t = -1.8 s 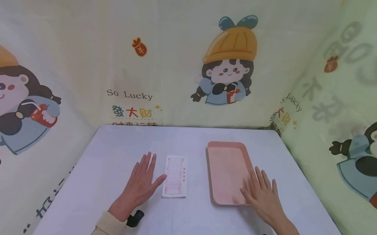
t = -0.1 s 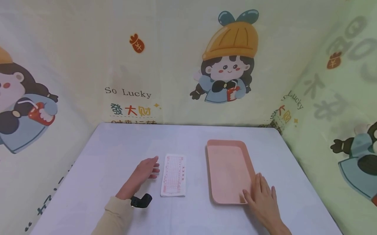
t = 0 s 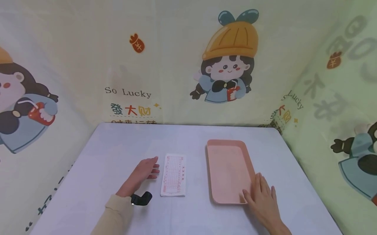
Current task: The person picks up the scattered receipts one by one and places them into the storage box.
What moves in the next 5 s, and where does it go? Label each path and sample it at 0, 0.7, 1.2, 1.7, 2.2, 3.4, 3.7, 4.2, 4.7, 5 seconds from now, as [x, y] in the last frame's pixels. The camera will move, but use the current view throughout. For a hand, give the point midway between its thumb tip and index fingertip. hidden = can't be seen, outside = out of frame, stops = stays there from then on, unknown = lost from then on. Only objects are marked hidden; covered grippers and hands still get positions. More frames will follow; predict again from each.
white receipt with red print: [174, 175] [174, 175] [174, 175] [174, 175] [176, 172] [179, 171] [180, 166] [190, 159] [203, 156] [210, 156]
left hand: [156, 162] [164, 163] [178, 176] [182, 188] [182, 186] [182, 180] [182, 173] [193, 165] [207, 161] [215, 161]

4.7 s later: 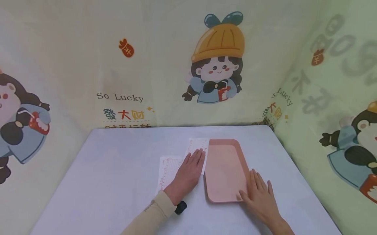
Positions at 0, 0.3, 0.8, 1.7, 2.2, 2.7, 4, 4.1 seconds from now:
white receipt with red print: [196, 156] [203, 156] [213, 159] [216, 163] stops
left hand: [201, 161] [208, 161] [220, 163] [231, 171] [217, 163] [201, 164] [175, 175] [175, 176]

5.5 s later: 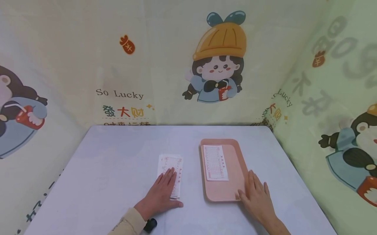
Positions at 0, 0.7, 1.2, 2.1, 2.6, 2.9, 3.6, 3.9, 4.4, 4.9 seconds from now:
white receipt with red print: [171, 174] [171, 174] [170, 175] [172, 172] [172, 168] [172, 164] [182, 156] [186, 154] [195, 153] [207, 154]
left hand: [178, 190] [177, 192] [176, 186] [176, 181] [175, 175] [174, 170] [183, 162] [187, 160] [196, 159] [209, 160]

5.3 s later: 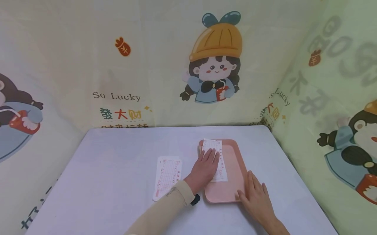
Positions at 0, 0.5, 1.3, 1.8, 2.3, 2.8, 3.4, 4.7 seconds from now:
left hand: [216, 161] [218, 160] [224, 170] [220, 169] [212, 167] unknown

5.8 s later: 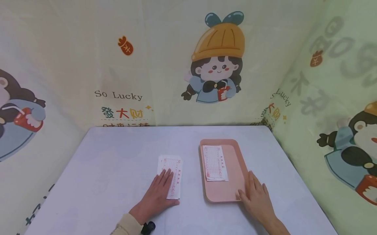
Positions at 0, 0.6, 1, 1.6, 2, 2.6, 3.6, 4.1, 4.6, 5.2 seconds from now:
white receipt with red print: [171, 177] [171, 177] [171, 177] [173, 177] [173, 175] [173, 172] [174, 162] [178, 157] [185, 155] [195, 153]
left hand: [175, 189] [175, 190] [175, 188] [175, 189] [175, 186] [172, 180] [174, 170] [180, 166] [185, 162] [197, 160]

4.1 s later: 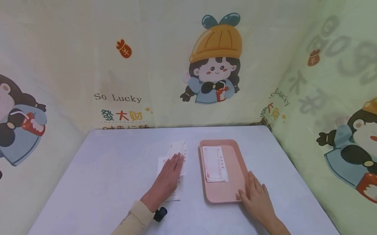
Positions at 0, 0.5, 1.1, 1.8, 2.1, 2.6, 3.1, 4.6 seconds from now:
white receipt with red print: [176, 158] [183, 156] [194, 153] [208, 155] [211, 157] [216, 159] [215, 161] [216, 162]
left hand: [179, 167] [185, 163] [196, 161] [211, 162] [215, 161] [220, 165] [220, 164] [212, 169]

